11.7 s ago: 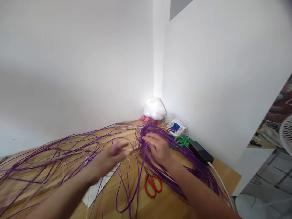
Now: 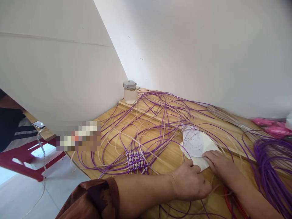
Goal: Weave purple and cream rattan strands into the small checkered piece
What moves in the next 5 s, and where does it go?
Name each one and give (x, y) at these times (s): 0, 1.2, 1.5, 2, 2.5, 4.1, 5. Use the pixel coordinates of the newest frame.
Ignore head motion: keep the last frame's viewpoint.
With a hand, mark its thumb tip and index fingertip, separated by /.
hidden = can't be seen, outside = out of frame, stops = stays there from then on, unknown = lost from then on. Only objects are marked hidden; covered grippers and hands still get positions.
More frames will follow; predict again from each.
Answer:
red-handled scissors: (232, 202) (232, 202) (232, 202) (232, 202) (232, 202) (232, 202) outside
paper pattern sheets: (198, 146) (199, 163) (200, 165) (203, 164) (202, 166) stops
long purple rattan strand: (205, 207) (198, 195) (196, 183) (198, 195) (197, 199) (196, 198) (195, 204)
left hand: (204, 185)/(200, 186) (200, 185)/(197, 179) (193, 163)/(194, 166) (194, 184)/(202, 184) (200, 188)/(203, 188) (201, 194)/(209, 187) (199, 190)/(209, 195)
right hand: (205, 156)/(203, 158) (216, 174)/(212, 167) (215, 185)/(209, 176) (224, 179)/(213, 175) (220, 175)/(218, 169) outside outside

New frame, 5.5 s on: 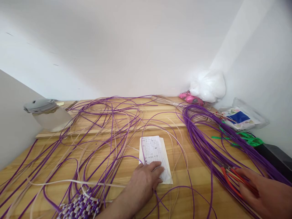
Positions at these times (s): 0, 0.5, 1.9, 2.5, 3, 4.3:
red-handled scissors: (188, 168) (177, 163) (159, 148) (163, 148) (171, 147) (168, 152)
long purple rattan strand: (158, 197) (157, 197) (156, 192) stops
left hand: (158, 177)/(164, 170) (157, 179)/(162, 169) (157, 178)/(159, 157) (157, 178)/(158, 159) stops

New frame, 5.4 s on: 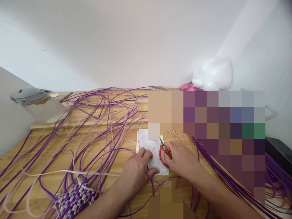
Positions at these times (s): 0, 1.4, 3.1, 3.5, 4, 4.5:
red-handled scissors: (164, 153) (155, 158) stops
left hand: (154, 170)/(152, 161) (155, 174)/(149, 167) (152, 161)/(155, 163) stops
right hand: (168, 153)/(170, 154) (161, 162)/(161, 160) (152, 205)/(160, 208) (164, 149)/(157, 141) (160, 151)/(156, 142) (160, 151)/(156, 142)

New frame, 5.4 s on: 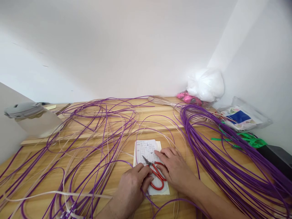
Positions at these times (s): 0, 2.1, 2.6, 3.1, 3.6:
long purple rattan strand: (150, 200) (179, 197) (179, 197) (179, 197) hidden
green ribbon: (249, 141) (234, 136) (251, 136) (286, 175) hidden
right hand: (158, 164)/(154, 153) (237, 135)/(236, 135) (250, 127)/(253, 129) outside/(282, 163) outside

